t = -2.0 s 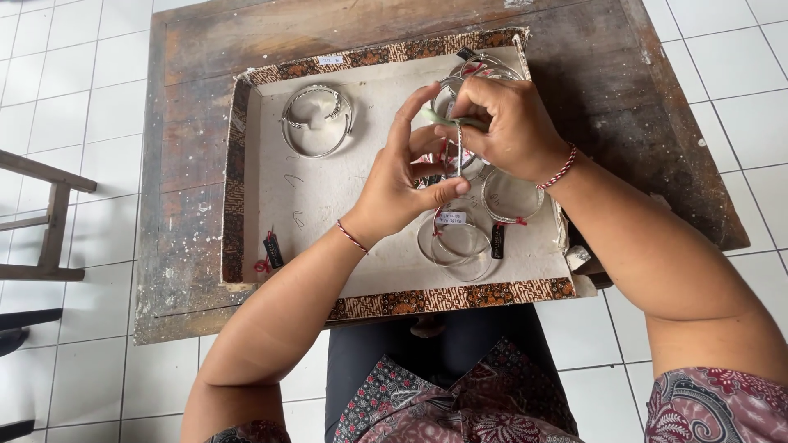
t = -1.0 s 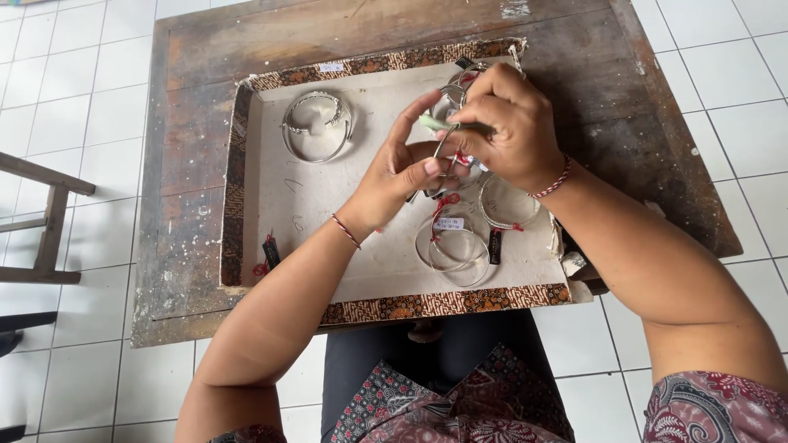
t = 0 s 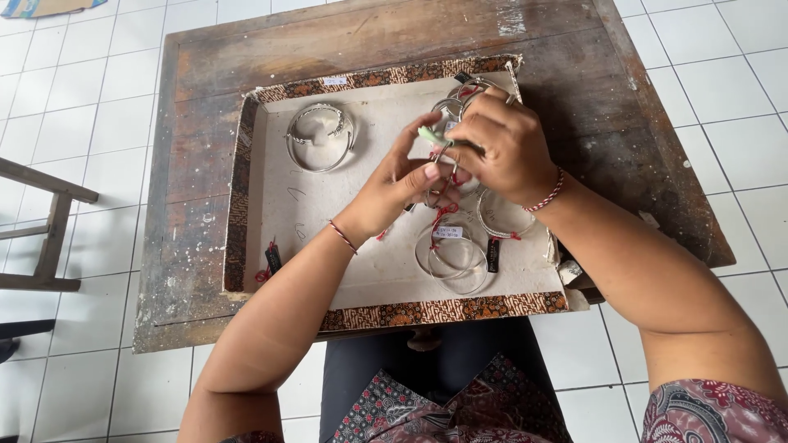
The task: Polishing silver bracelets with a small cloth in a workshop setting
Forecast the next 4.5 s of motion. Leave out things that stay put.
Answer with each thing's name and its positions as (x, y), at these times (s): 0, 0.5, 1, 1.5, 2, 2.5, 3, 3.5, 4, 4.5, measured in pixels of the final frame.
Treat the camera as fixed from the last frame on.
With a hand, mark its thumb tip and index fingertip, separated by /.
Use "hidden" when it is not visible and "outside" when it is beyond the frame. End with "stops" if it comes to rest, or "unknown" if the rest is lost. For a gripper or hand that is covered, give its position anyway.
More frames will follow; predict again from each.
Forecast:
small green polishing cloth: (432, 135) (433, 131) (430, 136) (432, 139) (428, 134) (445, 120) (443, 125) (446, 119) (447, 141) (449, 135)
silver bracelet with red string and black tag: (442, 172) (446, 170) (447, 171) (447, 174) (444, 160) (447, 161) (450, 164) (449, 154) (429, 135) (438, 147)
left hand: (437, 171)/(439, 116) (431, 163)/(439, 109) (432, 177)/(455, 139) (460, 210)/(460, 161) (434, 173)/(442, 117) (423, 150)/(440, 139) (438, 159)/(443, 179) (430, 157)/(437, 172) (408, 136)/(421, 154) (409, 139)/(425, 154)
right hand: (437, 145)/(452, 138) (436, 142)/(456, 138) (436, 139)/(451, 137) (435, 146)/(448, 140) (438, 133)/(455, 139) (449, 127)/(463, 123) (449, 135)/(456, 134) (447, 125)/(464, 126) (443, 137)/(463, 144) (447, 128)/(462, 135)

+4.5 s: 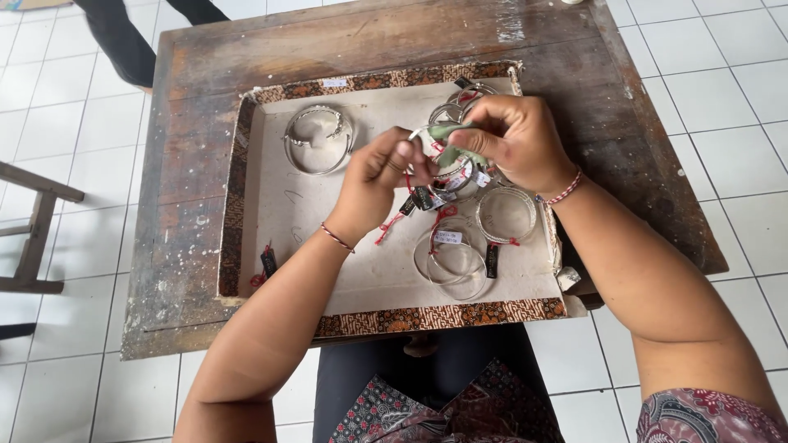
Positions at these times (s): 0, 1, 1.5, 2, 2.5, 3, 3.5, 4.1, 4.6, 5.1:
small green polishing cloth: (451, 140) (445, 177) (440, 168) (452, 177) (443, 174) (454, 158) (455, 161) (447, 118) (446, 135) (451, 137)
silver bracelet with red string and black tag: (440, 151) (430, 165) (429, 139) (434, 165) (434, 163) (437, 159) (430, 166) (421, 162) (420, 166) (426, 178)
left hand: (410, 143)/(426, 159) (419, 159)/(430, 150) (403, 129)/(419, 151) (425, 164)/(424, 157) (425, 169)/(426, 164) (411, 150)/(413, 169) (418, 147)/(424, 173) (402, 135)/(402, 167) (405, 138)/(405, 167) (414, 146)/(410, 178)
right hand: (448, 133)/(463, 140) (437, 158)/(454, 182) (446, 151)/(459, 170) (438, 149)/(445, 176) (440, 150)/(454, 167) (443, 133)/(450, 154) (437, 134)/(435, 159) (471, 106)/(444, 109) (465, 107)/(440, 111) (453, 119)/(458, 118)

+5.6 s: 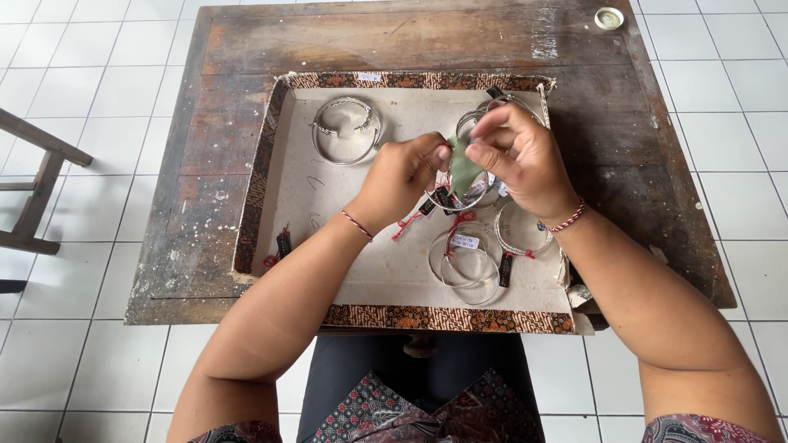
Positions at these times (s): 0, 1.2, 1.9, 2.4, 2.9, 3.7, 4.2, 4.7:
small green polishing cloth: (464, 165) (469, 176) (479, 160) (477, 152) (483, 162) (470, 161) (464, 159) (467, 150)
silver bracelet with red string and black tag: (458, 176) (457, 174) (460, 165) (459, 160) (458, 162) (454, 152) (441, 145) (444, 135)
left hand: (445, 150)/(445, 165) (455, 157)/(454, 171) (445, 149)/(451, 161) (444, 148)/(450, 161) (437, 144)/(445, 161) (447, 139)/(452, 106) (421, 127)/(432, 132) (422, 125)/(437, 132)
right hand: (470, 147)/(473, 137) (470, 149)/(478, 179) (485, 129)/(486, 160) (482, 133)/(483, 161) (491, 132)/(489, 160) (472, 139)/(476, 162) (472, 143)/(471, 163) (483, 138)/(477, 155)

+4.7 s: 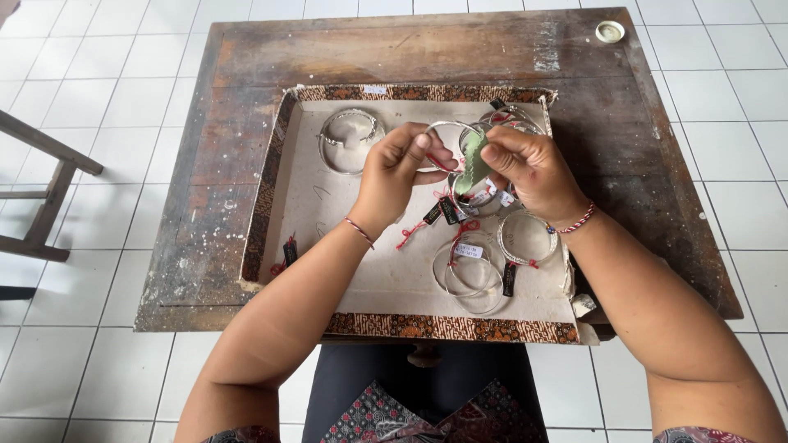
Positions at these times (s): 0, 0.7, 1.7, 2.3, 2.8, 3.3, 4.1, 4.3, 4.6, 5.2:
silver bracelet with red string and black tag: (448, 146) (445, 153) (451, 158) (455, 174) (453, 170) (452, 166) (454, 160) (454, 157) (457, 158) (458, 171)
left hand: (427, 138)/(442, 144) (425, 139)/(437, 156) (436, 147)/(450, 152) (451, 166)/(459, 172) (439, 152)/(448, 158) (436, 150)/(447, 159) (439, 152)/(447, 160) (437, 150)/(443, 160) (433, 149)/(442, 159) (443, 161)/(451, 161)
right hand: (487, 149)/(481, 166) (481, 149)/(474, 163) (482, 149)/(480, 168) (473, 157)/(473, 175) (478, 152)/(478, 174) (477, 154)/(481, 176) (481, 147)/(483, 171) (483, 148)/(487, 173) (482, 149)/(483, 172) (477, 153)/(475, 176)

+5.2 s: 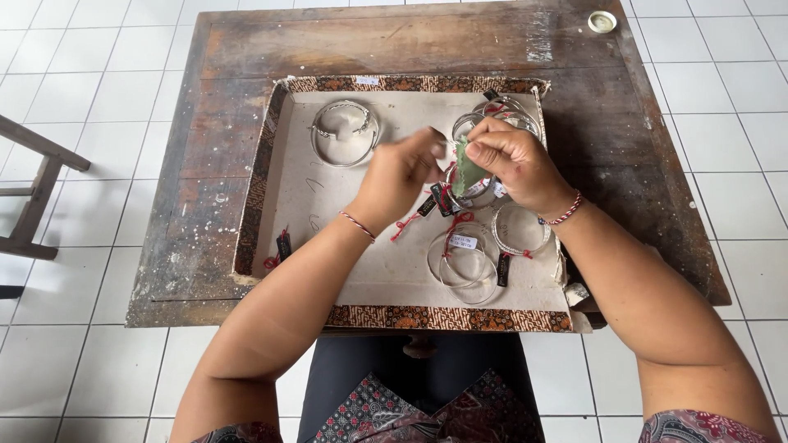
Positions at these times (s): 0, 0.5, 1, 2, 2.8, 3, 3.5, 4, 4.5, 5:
small green polishing cloth: (465, 166) (465, 164) (460, 164) (442, 186) (444, 194) (447, 192) (463, 157) (466, 159) (456, 154) (478, 129)
silver bracelet with red string and black tag: (451, 161) (445, 155) (439, 142) (432, 156) (441, 156) (441, 150) (453, 164) (459, 162) (462, 163) (453, 153)
left hand: (436, 151)/(444, 152) (428, 143)/(436, 154) (419, 126)/(439, 132) (422, 131)/(442, 123) (424, 131)/(458, 122) (420, 125)/(456, 115) (434, 138)/(460, 129) (456, 164)/(462, 143) (464, 179)/(463, 136) (434, 146)/(454, 131)
right hand: (470, 143)/(468, 166) (471, 143)/(473, 166) (468, 147)/(466, 170) (443, 182)/(442, 168) (442, 195)/(441, 179) (445, 197)/(445, 180) (459, 147)/(478, 144) (460, 150)/(483, 147) (463, 148)/(478, 145) (485, 122)/(495, 117)

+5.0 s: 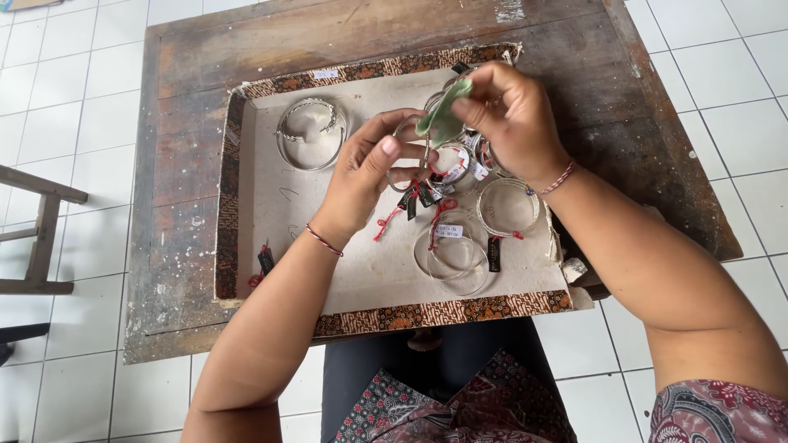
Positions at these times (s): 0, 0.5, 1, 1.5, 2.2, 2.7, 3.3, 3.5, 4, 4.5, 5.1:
small green polishing cloth: (445, 112) (472, 71) (478, 80) outside (403, 143) (439, 155) outside outside outside outside outside
silver bracelet with red string and black tag: (414, 148) (326, 110) (331, 131) (322, 139) stops
left hand: (395, 141)/(420, 118) (352, 122)/(325, 73) (360, 148)/(339, 99) (404, 142)/(403, 117) (415, 144)/(408, 151) (408, 140)/(406, 162) (383, 132)/(402, 151) (390, 137)/(412, 159) (404, 143)/(413, 167) (415, 153)/(422, 171) (423, 160)/(425, 173)
right hand: (451, 104)/(462, 97) (496, 69)/(492, 77) (493, 70)/(484, 67) outside (419, 160)/(423, 144) (455, 120)/(446, 118) outside outside outside outside outside

